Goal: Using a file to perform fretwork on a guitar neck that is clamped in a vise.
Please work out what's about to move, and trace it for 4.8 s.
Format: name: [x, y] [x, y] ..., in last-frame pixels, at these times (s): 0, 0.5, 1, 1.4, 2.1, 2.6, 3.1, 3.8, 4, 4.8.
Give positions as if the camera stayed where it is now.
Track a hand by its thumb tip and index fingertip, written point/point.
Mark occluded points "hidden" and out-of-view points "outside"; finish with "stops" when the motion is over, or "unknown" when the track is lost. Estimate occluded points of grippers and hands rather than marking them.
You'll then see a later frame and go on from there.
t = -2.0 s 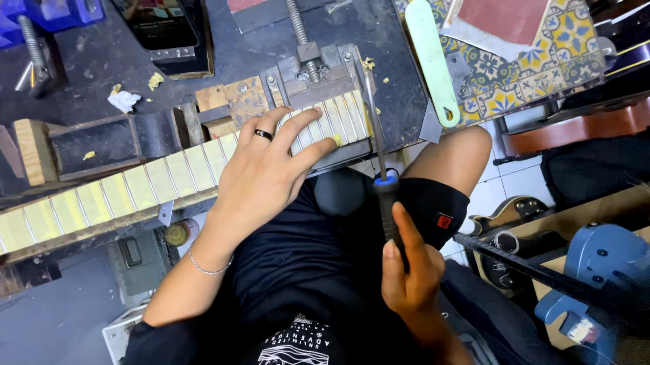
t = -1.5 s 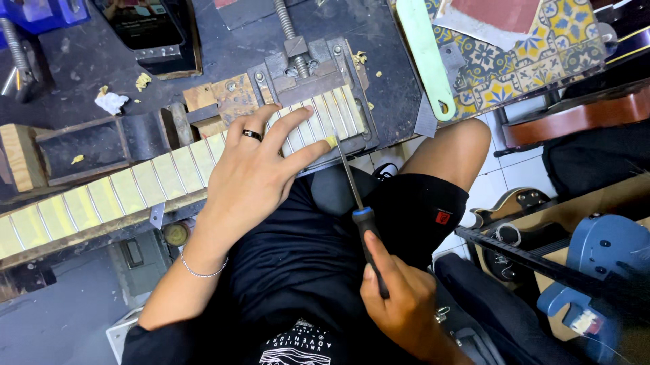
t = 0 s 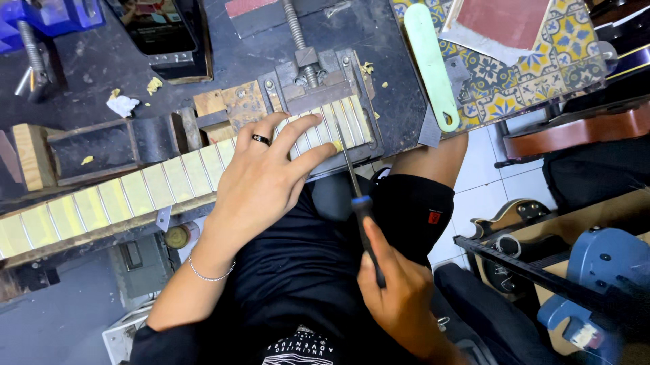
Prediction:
file with black and blue handle: [361, 202] [376, 194] [359, 198] [357, 191] [357, 174] [371, 224] [370, 194] [373, 202] [372, 225] [367, 195]
left hand: [312, 161]/[331, 147] [311, 161]/[327, 148] [301, 162]/[330, 150] [303, 161]/[329, 148] [311, 160]/[332, 146] [295, 162]/[330, 153] [297, 162]/[331, 153] [296, 163]/[330, 152] [298, 162]/[331, 153] [303, 163]/[332, 148]
right hand: [369, 258]/[370, 226] [382, 254]/[388, 222] [370, 255]/[371, 225] [370, 252]/[371, 219] [377, 238]/[377, 203] [394, 275]/[386, 241] [398, 244]/[388, 210] [403, 251]/[393, 217] [394, 276]/[387, 241] [398, 243]/[386, 209]

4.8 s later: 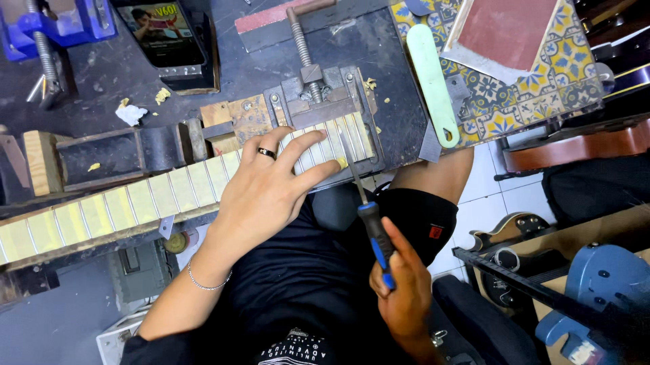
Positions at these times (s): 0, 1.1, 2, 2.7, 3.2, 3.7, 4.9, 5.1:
file with black and blue handle: [367, 207] [367, 213] [369, 231] [365, 225] [358, 207] [349, 183] [361, 215] [365, 221]
left hand: [305, 175]/[334, 162] [312, 169]/[326, 155] [301, 176]/[333, 165] [336, 186]/[335, 160] [339, 163]/[330, 144] [334, 142]/[327, 127] [340, 175]/[335, 158] [342, 176]/[336, 161]
right hand: [396, 257]/[385, 222] [396, 251]/[380, 221] [394, 279]/[387, 244] [375, 280]/[380, 241] [365, 261]/[374, 219] [360, 241]/[369, 200] [367, 268]/[379, 231] [370, 268]/[381, 231]

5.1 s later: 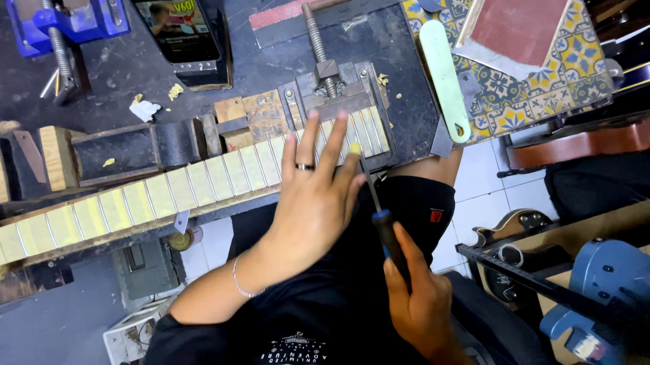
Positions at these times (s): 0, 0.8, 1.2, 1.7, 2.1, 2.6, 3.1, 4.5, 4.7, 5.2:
file with black and blue handle: [381, 215] [379, 214] [378, 180] [391, 225] [375, 182] [385, 197] [379, 164] [380, 184] [378, 172] [379, 180]
left hand: [359, 171]/[354, 156] [359, 171]/[356, 156] [348, 142]/[346, 122] [348, 165]/[346, 134] [347, 158]/[343, 127] stops
right hand: [387, 261]/[397, 224] [388, 266]/[398, 227] [393, 243]/[400, 204] [408, 274]/[411, 237] [389, 238]/[389, 198] [402, 241]/[397, 201] [409, 207]/[396, 176] [400, 229]/[396, 188] [405, 215]/[396, 181] [402, 226]/[395, 188]

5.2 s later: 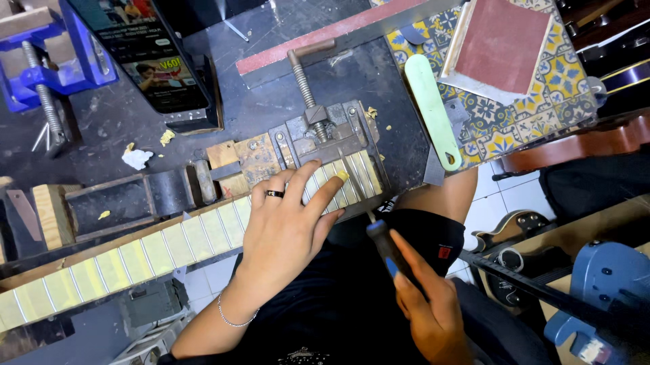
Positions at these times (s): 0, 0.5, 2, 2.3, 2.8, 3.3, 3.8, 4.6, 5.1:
file with black and blue handle: [376, 225] [383, 250] [373, 259] [373, 258] [371, 250] [362, 228] [359, 223] [372, 236] [359, 214]
left hand: [341, 209]/[338, 180] [342, 210]/[325, 174] [322, 215]/[334, 198] [321, 214]/[333, 195] [322, 215]/[328, 185] [325, 212]/[328, 179] stops
right hand: [401, 273]/[392, 231] [404, 294]/[396, 249] [387, 315]/[390, 270] [384, 310]/[385, 267] [386, 301]/[383, 259] [377, 284]/[375, 241] [375, 282]/[375, 237] [401, 277]/[382, 236] [390, 264]/[374, 225]

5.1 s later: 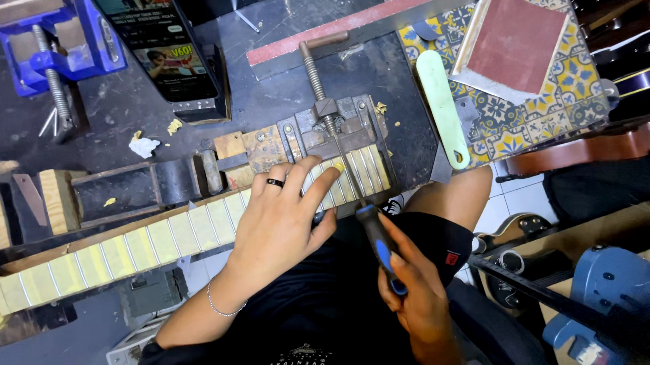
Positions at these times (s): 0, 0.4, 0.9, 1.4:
file with black and blue handle: [366, 209] [366, 210] [379, 242] [367, 215]
right hand: [397, 259]/[380, 221] [395, 259]/[378, 219] [406, 279]/[387, 239] [398, 260]/[377, 221]

